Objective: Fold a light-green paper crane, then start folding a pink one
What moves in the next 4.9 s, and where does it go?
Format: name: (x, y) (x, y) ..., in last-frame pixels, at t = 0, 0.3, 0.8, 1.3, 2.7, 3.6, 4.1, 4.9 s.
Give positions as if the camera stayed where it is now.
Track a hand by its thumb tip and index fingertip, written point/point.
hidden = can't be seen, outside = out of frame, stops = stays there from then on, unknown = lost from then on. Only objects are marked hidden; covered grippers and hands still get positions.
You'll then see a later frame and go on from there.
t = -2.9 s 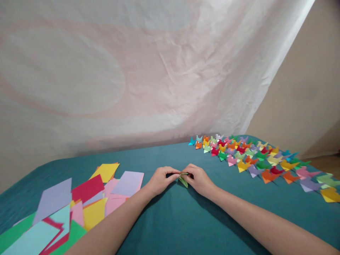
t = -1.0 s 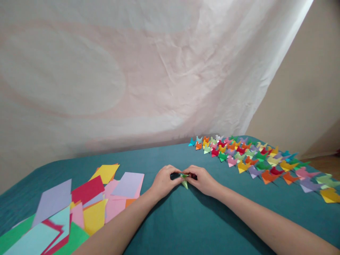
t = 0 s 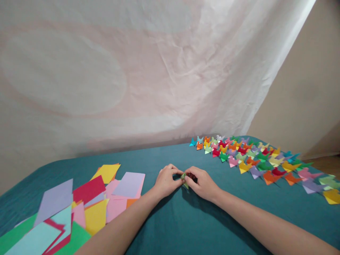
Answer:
left hand: (185, 180)/(185, 175) (183, 179)/(184, 175) (184, 178)/(187, 179) (182, 177)/(186, 178) (127, 191)/(120, 180) (126, 184)/(121, 173) unknown

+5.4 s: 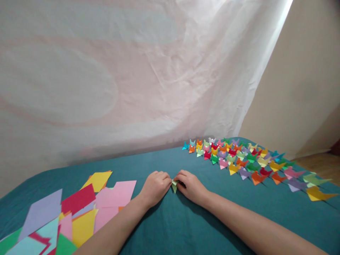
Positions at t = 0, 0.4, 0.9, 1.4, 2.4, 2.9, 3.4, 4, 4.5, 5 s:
right hand: (177, 184)/(173, 184) (177, 184)/(173, 184) (178, 183)/(173, 184) (179, 186)/(173, 184) (180, 188)/(173, 189) (181, 188)/(173, 189) (179, 189)/(173, 188) (180, 190)/(173, 189) (181, 194)/(173, 190) (187, 203)/(173, 197)

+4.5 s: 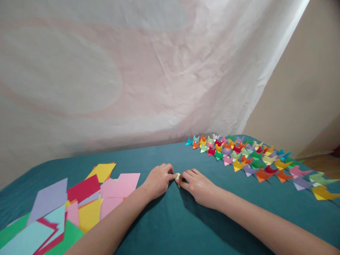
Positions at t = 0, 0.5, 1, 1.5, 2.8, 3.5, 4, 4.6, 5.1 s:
right hand: (186, 187)/(178, 183) (192, 196)/(177, 190) (197, 195)/(177, 193) (195, 195)/(178, 194) (195, 183)/(182, 177) (196, 183)/(180, 178) (192, 184)/(177, 176) (186, 186)/(174, 180) (186, 185)/(179, 179)

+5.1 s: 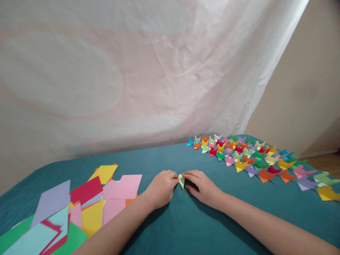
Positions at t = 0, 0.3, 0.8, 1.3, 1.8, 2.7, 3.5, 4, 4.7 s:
left hand: (174, 186)/(182, 184) (174, 186)/(183, 184) (176, 185)/(184, 181) (180, 183)/(183, 178) (181, 182)/(183, 178) (180, 182)/(179, 173) (182, 184)/(182, 183) (182, 184)/(181, 183) (182, 194)/(182, 190)
right hand: (188, 186)/(181, 180) (190, 184)/(186, 185) (191, 184)/(182, 184) (191, 184)/(181, 180) (192, 185)/(180, 180) (190, 182)/(181, 178) (190, 183)/(179, 177) (189, 185)/(178, 178) (183, 184)/(178, 175)

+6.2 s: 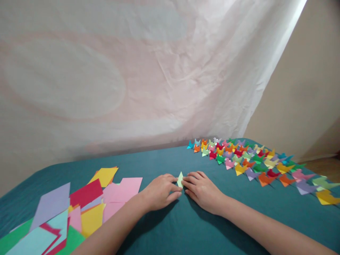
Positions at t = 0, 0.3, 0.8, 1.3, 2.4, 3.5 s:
left hand: (181, 194)/(183, 194) (177, 181)/(179, 180) (178, 185)/(182, 181) (177, 185)/(177, 182) (179, 183)/(183, 180) (185, 194)/(187, 185)
right hand: (186, 191)/(182, 186) (186, 191)/(182, 186) (186, 191)/(181, 185) (185, 193)/(181, 185) (185, 192)/(181, 185) (192, 183)/(182, 180)

